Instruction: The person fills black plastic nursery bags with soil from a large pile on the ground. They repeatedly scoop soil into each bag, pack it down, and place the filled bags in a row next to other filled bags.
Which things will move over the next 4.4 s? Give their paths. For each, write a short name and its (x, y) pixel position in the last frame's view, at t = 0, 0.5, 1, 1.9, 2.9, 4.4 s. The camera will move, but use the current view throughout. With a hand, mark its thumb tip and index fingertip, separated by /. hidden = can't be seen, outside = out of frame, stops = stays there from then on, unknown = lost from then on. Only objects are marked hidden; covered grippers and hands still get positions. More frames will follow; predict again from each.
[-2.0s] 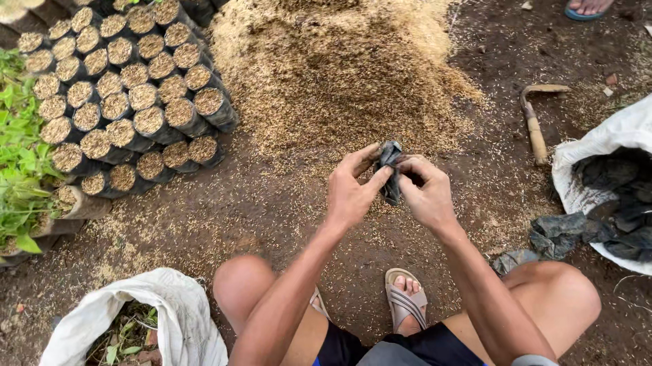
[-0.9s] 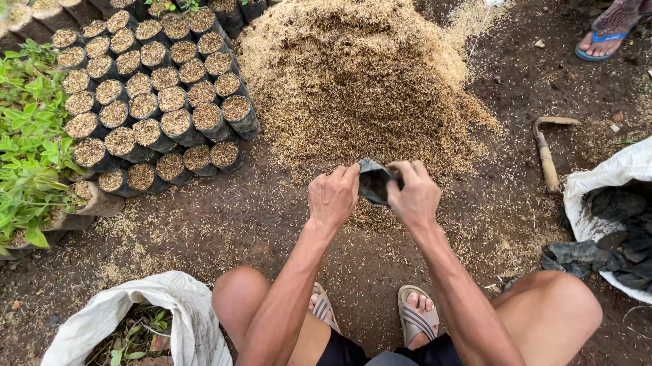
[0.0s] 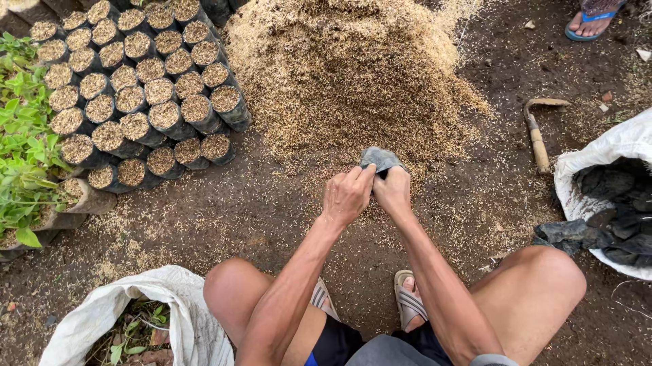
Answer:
black plastic nursery bag: (380, 162) (383, 161) (386, 152) (386, 138) (369, 122) (373, 135)
left hand: (368, 177)/(369, 166) (374, 181)/(380, 165) (369, 173)/(371, 155) (354, 157)/(349, 129) (351, 136)/(345, 118) (346, 135)/(346, 132)
right hand: (373, 175)/(372, 170) (387, 147)/(380, 145) (383, 141)/(379, 137) (380, 135)/(379, 131) (365, 142)/(366, 138) (400, 134)/(401, 130)

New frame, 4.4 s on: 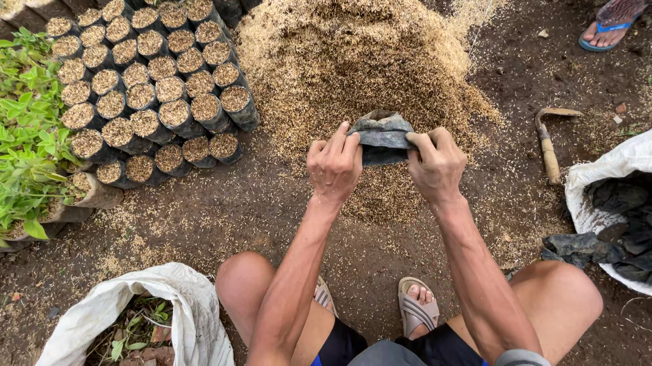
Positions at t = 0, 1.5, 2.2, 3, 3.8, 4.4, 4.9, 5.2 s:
black plastic nursery bag: (383, 139) (332, 178) (341, 187) (341, 188) stops
left hand: (357, 139)/(356, 135) (318, 177)/(316, 178) (333, 185)/(331, 187) (331, 184)/(329, 188) (328, 190)/(325, 188) (327, 190)/(322, 191) (328, 191)/(322, 185) (327, 187)/(324, 190)
right hand: (411, 140)/(412, 136) (366, 194)/(344, 185) (364, 179)/(369, 165) (376, 168)/(384, 157) (349, 170)/(353, 165) (363, 172)/(370, 174) (372, 190)/(379, 174) (396, 170)/(392, 171)

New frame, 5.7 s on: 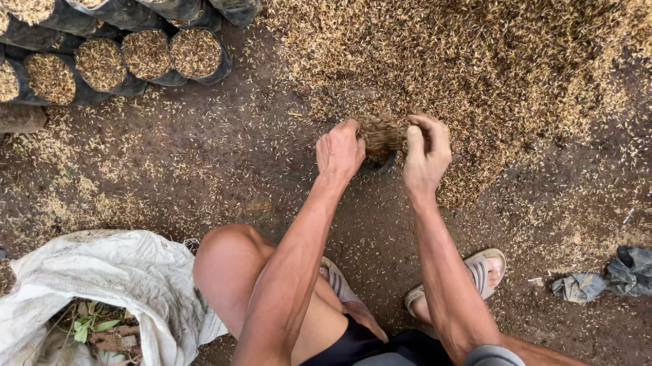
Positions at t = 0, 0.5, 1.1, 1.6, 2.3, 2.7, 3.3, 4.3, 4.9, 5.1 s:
black plastic nursery bag: (377, 148) (380, 142) (366, 137) (376, 141) (380, 144) (383, 144) (383, 143) (384, 145) (371, 144) (370, 147)
left hand: (355, 139)/(352, 131) (353, 135)/(354, 110) (353, 133)/(351, 134) (355, 130)/(350, 123) (359, 135)/(355, 138) (370, 139)/(360, 125) (364, 127)/(361, 124) (371, 126)/(361, 133) (360, 128)/(356, 132) (361, 127)/(356, 129)
right hand: (409, 126)/(408, 118) (408, 135)/(409, 147) (364, 146)/(358, 133) (420, 133)/(420, 133) (416, 111)/(397, 96) (467, 111)/(468, 103) (500, 128)/(482, 113) (457, 117)/(448, 116) (368, 141)/(367, 125) (371, 142)/(369, 129)

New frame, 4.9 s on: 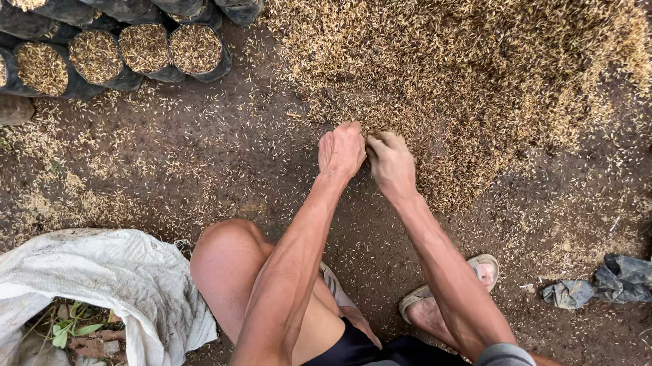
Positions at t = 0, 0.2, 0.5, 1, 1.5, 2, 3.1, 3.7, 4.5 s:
left hand: (358, 131)/(354, 135) (359, 130)/(354, 132) (353, 139)/(346, 144) (373, 142)/(352, 139) (374, 153)/(351, 141) (366, 152)/(350, 154) (365, 136)/(354, 135) (365, 132)/(359, 135) (369, 122)/(366, 119)
right hand: (366, 144)/(365, 128) (369, 145)/(367, 132) (393, 149)/(401, 152) (373, 134)/(388, 132) (375, 150)/(393, 133) (382, 154)/(389, 158) (452, 124)/(435, 131) (377, 142)/(374, 131) (359, 182)/(370, 139)

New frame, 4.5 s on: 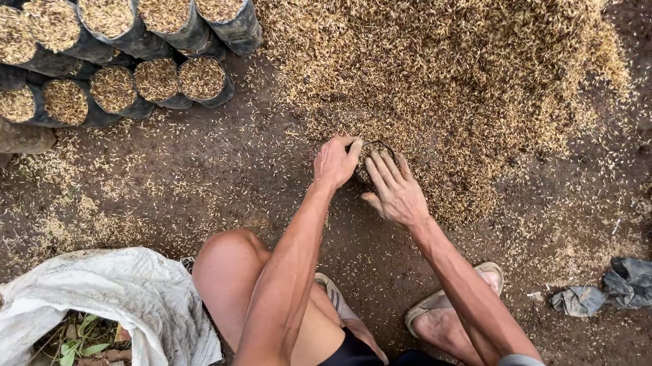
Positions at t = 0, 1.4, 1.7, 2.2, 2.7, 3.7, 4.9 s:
left hand: (362, 138)/(360, 135) (362, 158)/(352, 144) (370, 173)/(356, 155) (365, 177)/(348, 142) (365, 152)/(355, 143) (370, 165)/(351, 149) (367, 162)/(353, 151)
right hand: (356, 194)/(364, 153) (368, 175)/(375, 145) (372, 174)/(391, 143) (367, 182)/(384, 138) (382, 145)/(388, 138) (370, 159)/(385, 148) (372, 160)/(390, 147)

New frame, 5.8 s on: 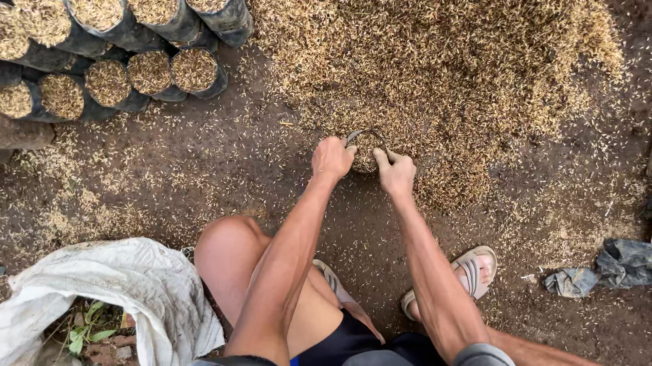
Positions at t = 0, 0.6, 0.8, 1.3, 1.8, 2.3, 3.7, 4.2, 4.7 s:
black plastic nursery bag: (366, 151) (389, 130) (380, 118) (341, 115) (291, 122) (247, 61) (237, 60) stops
left hand: (359, 143)/(348, 140) (362, 93)/(380, 104) (354, 86)/(379, 96) (299, 94)/(337, 92) (291, 172)/(256, 138) (295, 192)/(268, 149) (289, 195)/(259, 151) (285, 196)/(258, 151) (282, 196)/(254, 149)
right hand: (372, 140)/(378, 144) (415, 114)/(416, 134) (400, 118)/(417, 81) (362, 118)/(382, 71) (292, 105)/(298, 101) (247, 55)/(268, 57) (394, 111)/(406, 91) (418, 130)/(432, 108) (435, 145)/(435, 131)

